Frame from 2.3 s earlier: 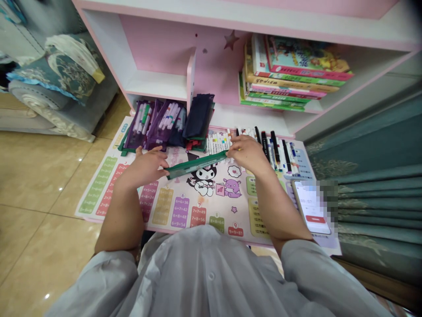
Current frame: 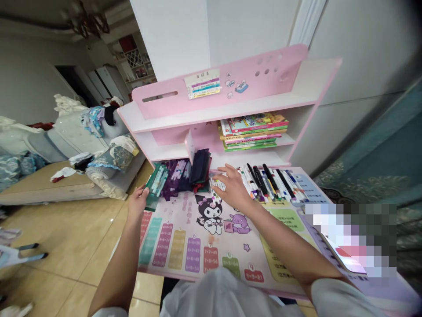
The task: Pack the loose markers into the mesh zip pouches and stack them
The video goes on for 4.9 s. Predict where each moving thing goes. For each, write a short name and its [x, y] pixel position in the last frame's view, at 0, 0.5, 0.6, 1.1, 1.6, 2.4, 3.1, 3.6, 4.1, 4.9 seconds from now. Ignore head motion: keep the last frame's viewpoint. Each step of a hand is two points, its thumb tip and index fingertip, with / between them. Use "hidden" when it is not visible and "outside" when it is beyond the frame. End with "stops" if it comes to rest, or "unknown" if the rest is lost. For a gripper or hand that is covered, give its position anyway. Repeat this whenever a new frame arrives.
green mesh zip pouch: [155, 185] [159, 180] [160, 179] [164, 179] stops
navy mesh zip pouch: [199, 166] [199, 166] [199, 166] [199, 166] [199, 166] [199, 166] [197, 167] [210, 199] [213, 208] [213, 206]
right hand: [213, 185]/[212, 180] [213, 188]/[212, 185] [213, 189]/[212, 185] [212, 190]/[212, 187] [212, 191]/[212, 188] [219, 200]/[217, 200] [222, 198]/[219, 196] [227, 193]/[224, 182] [227, 201]/[224, 203] [226, 202]/[228, 196]

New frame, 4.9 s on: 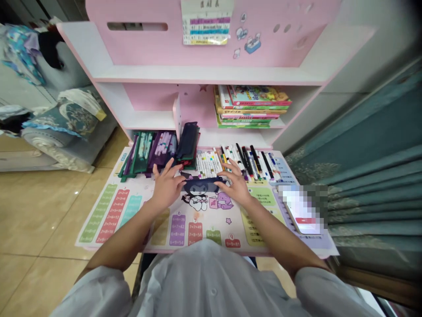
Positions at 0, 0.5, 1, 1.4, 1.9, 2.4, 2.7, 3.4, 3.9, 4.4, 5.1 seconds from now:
navy mesh zip pouch: [201, 185] [190, 187] [190, 191] [188, 190] [188, 192] [187, 191] [187, 192] [188, 191] [189, 191] [191, 190] [194, 189]
left hand: [183, 181]/[186, 183] [201, 187]/[200, 185] [214, 191]/[213, 194] [216, 193]/[212, 195] [211, 192]/[210, 195] [207, 191]/[206, 196] [207, 191]/[205, 195] [204, 190]/[202, 195] [201, 189]/[200, 193] [199, 188]/[198, 193] [195, 186]/[195, 191]
right hand: [216, 181]/[218, 175] [210, 191]/[214, 192] [214, 195]/[214, 195] [215, 195]/[215, 197] [213, 195]/[213, 194] [213, 195]/[213, 195] [213, 195]/[213, 194] [213, 195]/[214, 195] [214, 195]/[215, 194] [215, 193]/[217, 193] [217, 191]/[219, 192]

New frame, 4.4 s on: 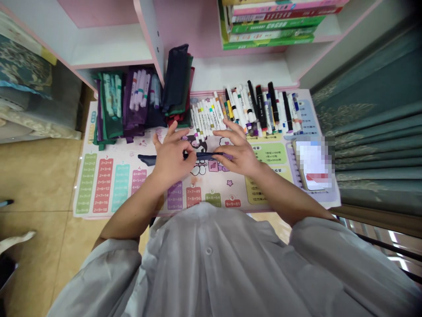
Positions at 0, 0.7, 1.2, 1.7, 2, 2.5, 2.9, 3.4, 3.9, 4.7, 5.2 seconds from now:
navy mesh zip pouch: [181, 158] [185, 156] [188, 154] [189, 153] [189, 153] [190, 152] [190, 151] [192, 150] stops
left hand: [192, 153]/[191, 159] [187, 152]/[186, 158] [182, 150]/[182, 155] [179, 149]/[178, 155] [177, 148]/[177, 153] [174, 147]/[173, 151] [170, 145]/[169, 150] [166, 144]/[164, 149] [159, 142]/[158, 146] unknown
right hand: [213, 157]/[215, 156] [215, 155]/[218, 155] [218, 153]/[220, 153] [218, 152]/[220, 152] [218, 152]/[221, 151] [219, 151]/[222, 151] [220, 151]/[222, 150] [220, 151]/[222, 150] [221, 149]/[224, 148] [223, 147]/[226, 147] [222, 146]/[224, 148]

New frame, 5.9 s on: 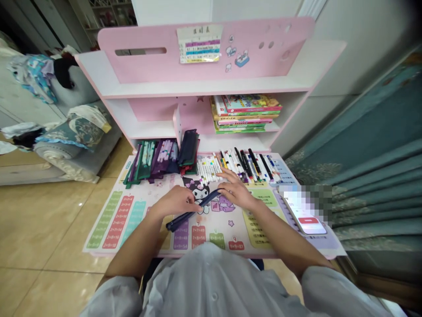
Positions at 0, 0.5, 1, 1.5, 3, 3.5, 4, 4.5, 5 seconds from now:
navy mesh zip pouch: [194, 210] [194, 214] [202, 207] [200, 199] stops
left hand: [201, 207]/[192, 210] [203, 208]/[196, 213] [201, 199]/[197, 207] [197, 197]/[192, 206] [196, 195]/[194, 200] stops
right hand: [219, 190]/[218, 191] [216, 187]/[215, 185] [199, 203]/[204, 202] [209, 199]/[211, 200] [211, 197]/[214, 201] [200, 198]/[200, 200] [219, 172]/[222, 167] [220, 174]/[223, 170] [218, 174]/[221, 170]

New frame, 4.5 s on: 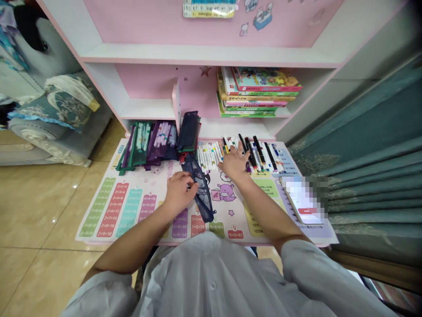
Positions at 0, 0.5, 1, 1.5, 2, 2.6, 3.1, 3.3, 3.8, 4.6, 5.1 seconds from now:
white marker: hidden [220, 154] [202, 180] [199, 182] hidden hidden hidden hidden hidden hidden hidden
white marker: hidden hidden hidden hidden hidden hidden hidden [213, 158] [203, 183] hidden hidden
right hand: [221, 162]/[224, 158] [220, 162]/[223, 158] [208, 191]/[212, 194] [200, 192]/[202, 193] [211, 165]/[214, 165] [214, 166]/[218, 162] [212, 169]/[215, 168] [213, 168]/[215, 169] [211, 192]/[216, 197] [213, 165]/[214, 166] [212, 169]/[214, 165]

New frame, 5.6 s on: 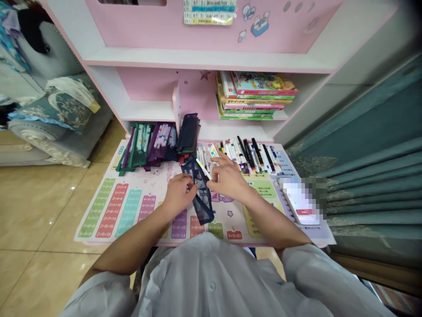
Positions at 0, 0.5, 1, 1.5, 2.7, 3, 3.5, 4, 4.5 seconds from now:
navy mesh zip pouch: [200, 191] [199, 193] [193, 198] [196, 196] [198, 190] [197, 191] [196, 189] stops
white marker with green band: [204, 170] [199, 184] hidden hidden hidden hidden hidden hidden hidden
white marker with yellow band: hidden hidden [206, 161] [207, 162] [200, 179] [199, 183] [198, 184] stops
slim white marker: hidden hidden hidden hidden hidden hidden hidden [210, 160] [202, 178]
left hand: [196, 185]/[192, 190] [196, 185]/[193, 191] [194, 189]/[192, 194] [193, 188]/[192, 192] [190, 182]/[187, 187] [190, 183]/[187, 186] [188, 179]/[185, 186] [185, 180]/[182, 187] [185, 180]/[183, 186]
right hand: [211, 182]/[215, 186] [205, 191]/[208, 194] [206, 170]/[208, 172] [206, 173]/[209, 170] [201, 193]/[203, 190] [194, 194]/[196, 184] [208, 165]/[209, 166] [210, 168]/[212, 168] [206, 191]/[209, 194]

